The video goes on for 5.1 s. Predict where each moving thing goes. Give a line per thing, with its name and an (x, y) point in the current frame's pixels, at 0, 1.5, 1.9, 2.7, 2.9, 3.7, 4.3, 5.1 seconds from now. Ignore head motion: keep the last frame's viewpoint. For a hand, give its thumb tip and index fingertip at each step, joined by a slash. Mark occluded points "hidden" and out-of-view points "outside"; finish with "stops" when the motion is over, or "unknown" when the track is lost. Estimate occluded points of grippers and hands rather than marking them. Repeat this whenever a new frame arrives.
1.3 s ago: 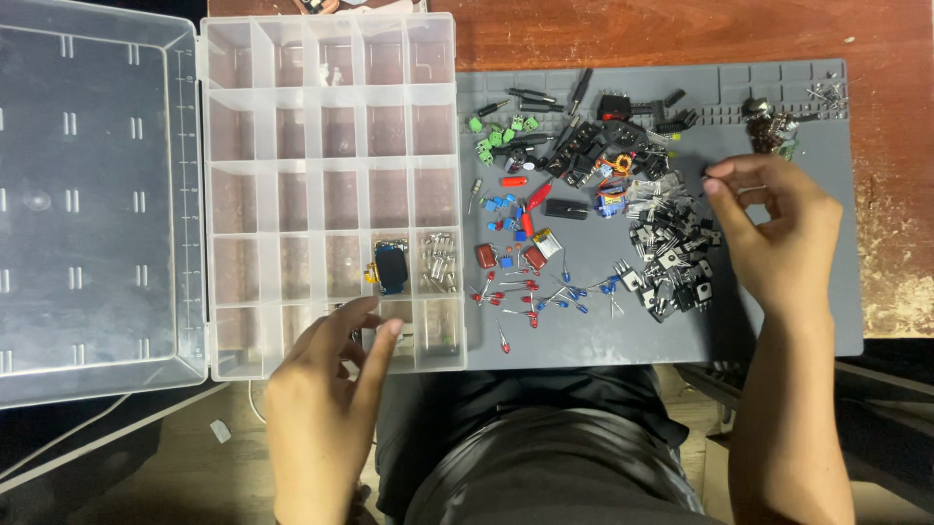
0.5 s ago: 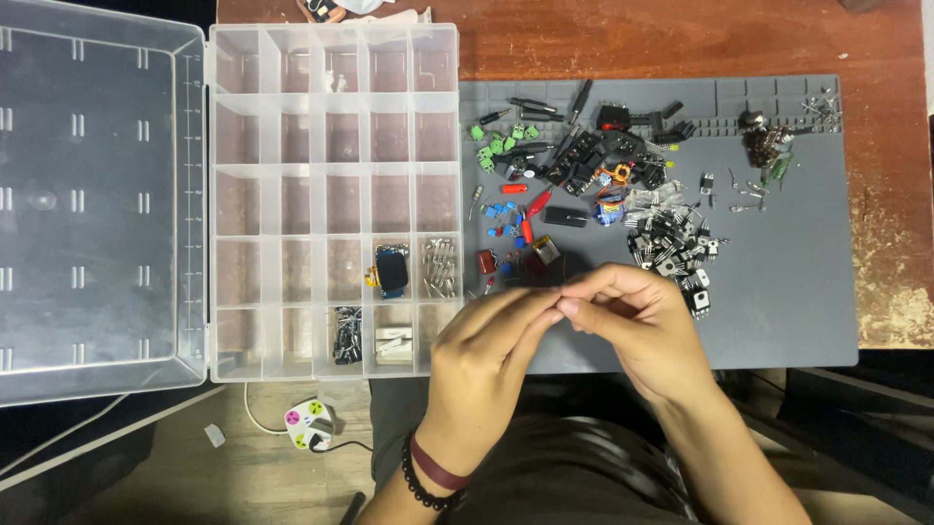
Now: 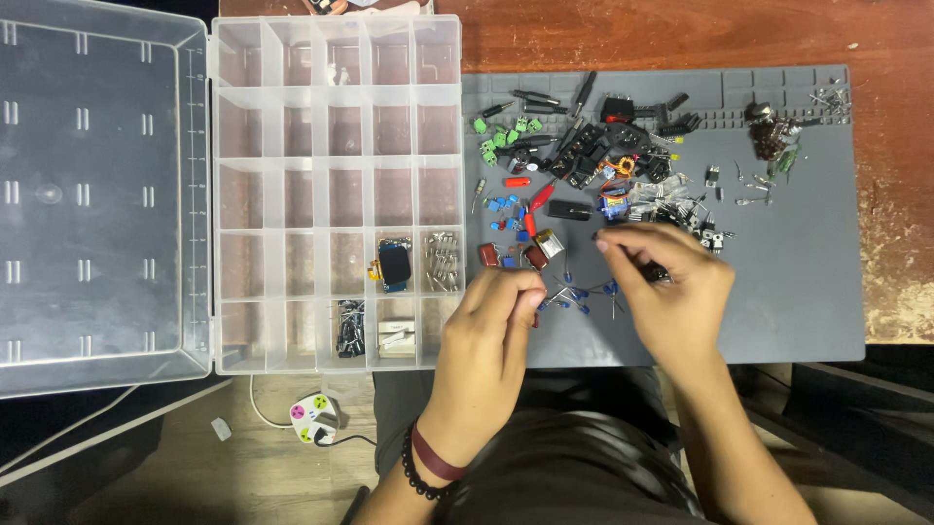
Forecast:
small black capacitor with wire leads: (541, 296) (475, 330) hidden hidden hidden hidden hidden hidden
tiny dark component: hidden hidden (582, 191) (572, 232) (568, 270) (565, 307) (566, 301) (382, 282)
left hand: (529, 297)/(540, 299) (465, 339)/(470, 333) (334, 338)/(333, 337) (472, 318)/(469, 288) (550, 309)/(554, 267) (568, 314)/(573, 321) (552, 330)/(561, 299) (377, 299)/(382, 289)
right hand: (605, 240)/(602, 239) (560, 287)/(555, 321) (600, 199)/(586, 191) (578, 236)/(576, 232) (578, 272)/(575, 267) (574, 321)/(575, 302) (564, 307)/(572, 330) (563, 321)/(571, 335)

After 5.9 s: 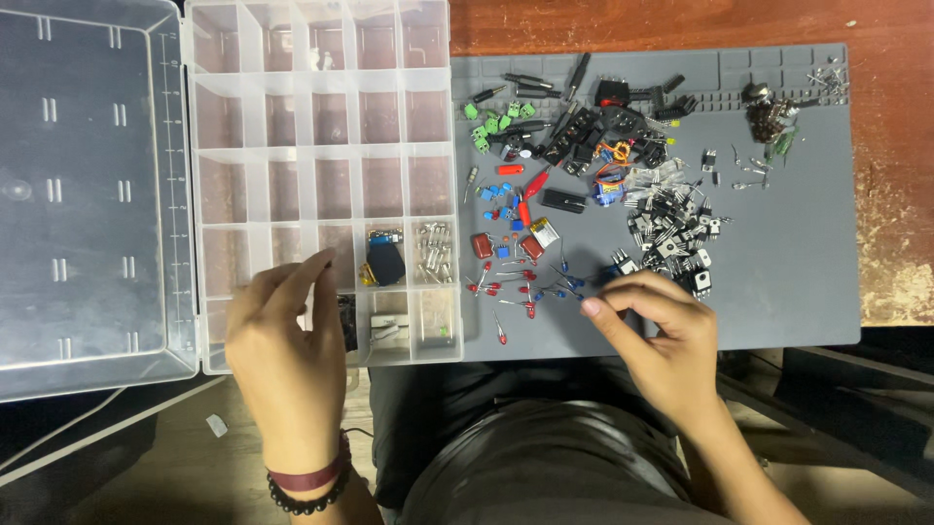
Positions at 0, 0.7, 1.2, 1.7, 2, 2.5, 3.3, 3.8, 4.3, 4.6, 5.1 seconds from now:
tiny dark component: (354, 253) (342, 236) stops
black three-pin transistor with metal tab: (709, 160) (709, 160) (709, 160) (709, 160) (709, 160) (659, 209) (534, 297) (551, 321) (293, 335) stops
left hand: (327, 274)/(326, 253) (388, 283)/(382, 254) (527, 328)/(527, 300) (534, 338)/(541, 315) (541, 342)/(544, 319) (551, 331)/(561, 300) (516, 303)/(526, 309) (534, 334)/(544, 313) (283, 347)/(258, 332) (284, 352)/(281, 347) (338, 320)/(332, 302)
right hand: (588, 304)/(594, 318) (669, 249)/(671, 250) (710, 174)/(712, 141) (705, 188)/(702, 171) (721, 177)/(726, 140) (657, 221)/(667, 210) (542, 311)/(546, 295) (550, 326)/(556, 336) (653, 234)/(658, 223) (670, 225)/(675, 204) (683, 216)/(689, 202)

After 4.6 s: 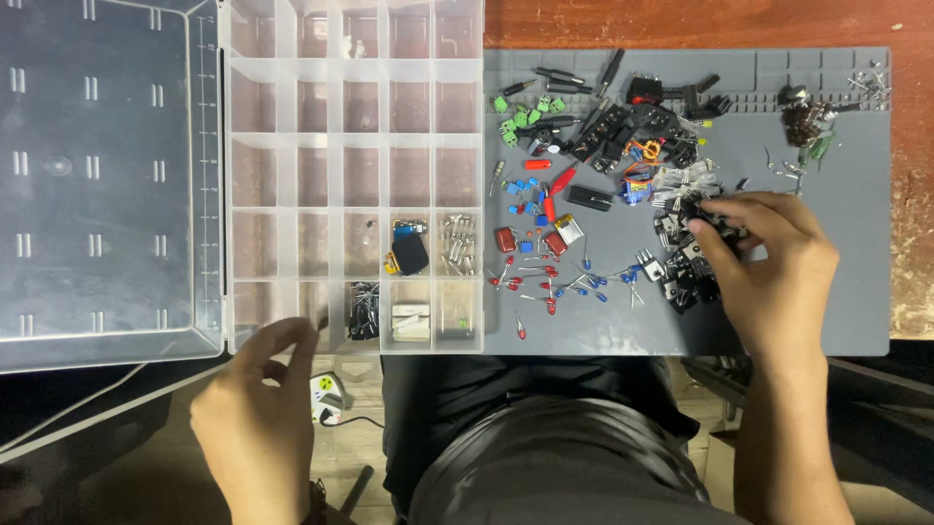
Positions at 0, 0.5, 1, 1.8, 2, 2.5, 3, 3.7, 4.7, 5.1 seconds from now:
black three-pin transistor with metal tab: (695, 210) (706, 205) (604, 257) (584, 293) (588, 294) (585, 289) (566, 311) (319, 318) stops
black three-pin transistor with metal tab: hidden hidden hidden hidden hidden hidden hidden hidden (712, 204) (661, 245)
left hand: (307, 335)/(304, 329) (366, 304)/(360, 287) (574, 288)/(587, 255) (570, 298)/(579, 298) (571, 298)/(579, 305) (579, 291)/(586, 283) (553, 317)/(556, 324) (309, 323)/(294, 310) (563, 314)/(571, 299) (607, 306)/(608, 280)
right hand: (698, 225)/(705, 204) (712, 216)/(720, 203) (616, 265)/(632, 242) (599, 289)/(590, 300) (588, 306)/(590, 285) (591, 283)/(590, 288) (575, 317)/(574, 312) (752, 202)/(773, 198) (718, 206)/(721, 208) (675, 249)/(682, 230)

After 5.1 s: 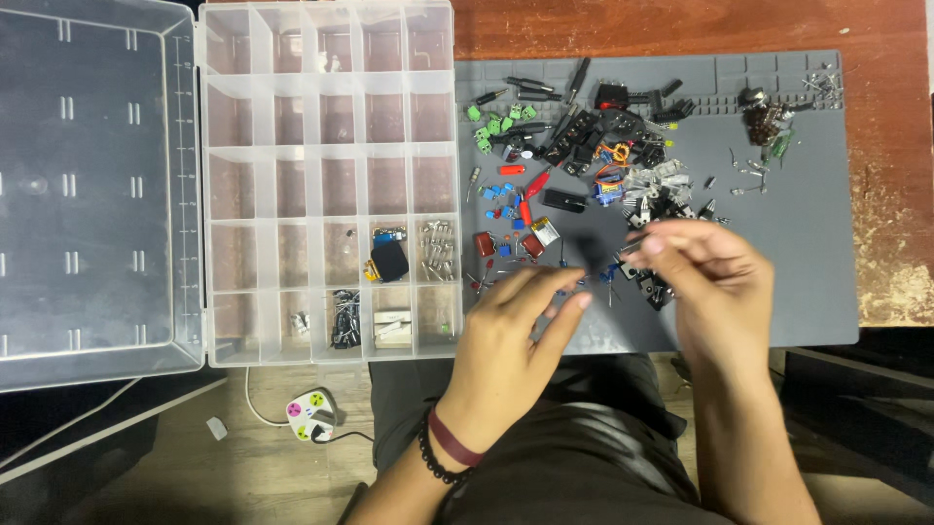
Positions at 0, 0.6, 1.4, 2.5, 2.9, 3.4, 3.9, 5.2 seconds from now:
black three-pin transistor with metal tab: (635, 244) (567, 279) (569, 277) (550, 279) (551, 286) (358, 297) (302, 312) (302, 312)
black three-pin transistor with metal tab: hidden hidden hidden hidden hidden hidden (698, 218) (564, 280)
left hand: (582, 304)/(582, 279) (567, 289)/(574, 294) (557, 286)/(564, 283) (543, 283)/(544, 270) (549, 295)/(550, 266) (358, 305)/(347, 295) (288, 334)/(279, 322) (544, 282)/(554, 274)
right hand: (647, 247)/(654, 229) (581, 275)/(578, 272) (582, 273)/(580, 273) (559, 281)/(539, 272) (565, 297)/(533, 278) (614, 281)/(608, 300) (700, 226)/(710, 226) (567, 281)/(564, 261)

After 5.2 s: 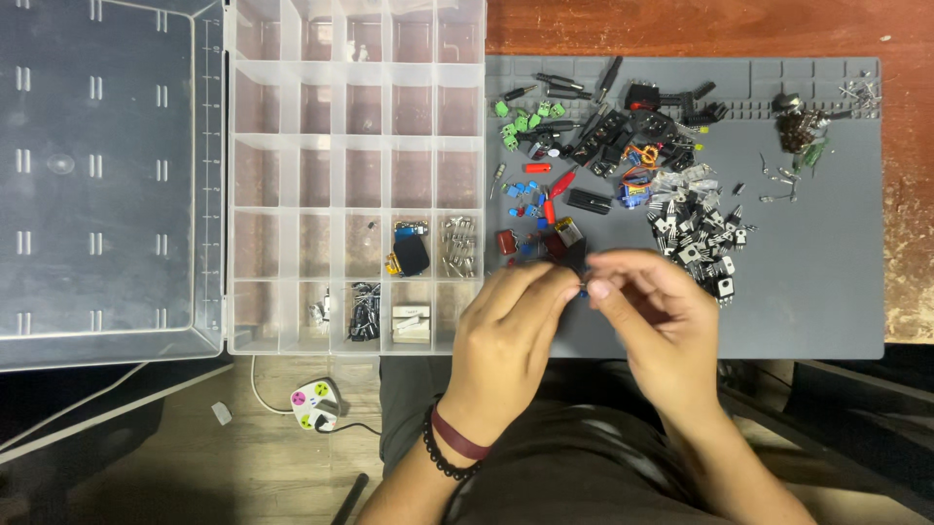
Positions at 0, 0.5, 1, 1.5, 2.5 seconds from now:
black three-pin transistor with metal tab: (584, 283) (595, 297) (583, 289) (596, 300) (590, 287)
left hand: (572, 285)/(582, 277) (587, 306)/(586, 292) (584, 287)/(583, 281) (589, 314)/(586, 305) (577, 297)/(583, 279)
right hand: (592, 284)/(589, 264) (603, 294)/(589, 309) (583, 299)/(571, 310) (603, 311)/(557, 323) (596, 300)/(599, 290)

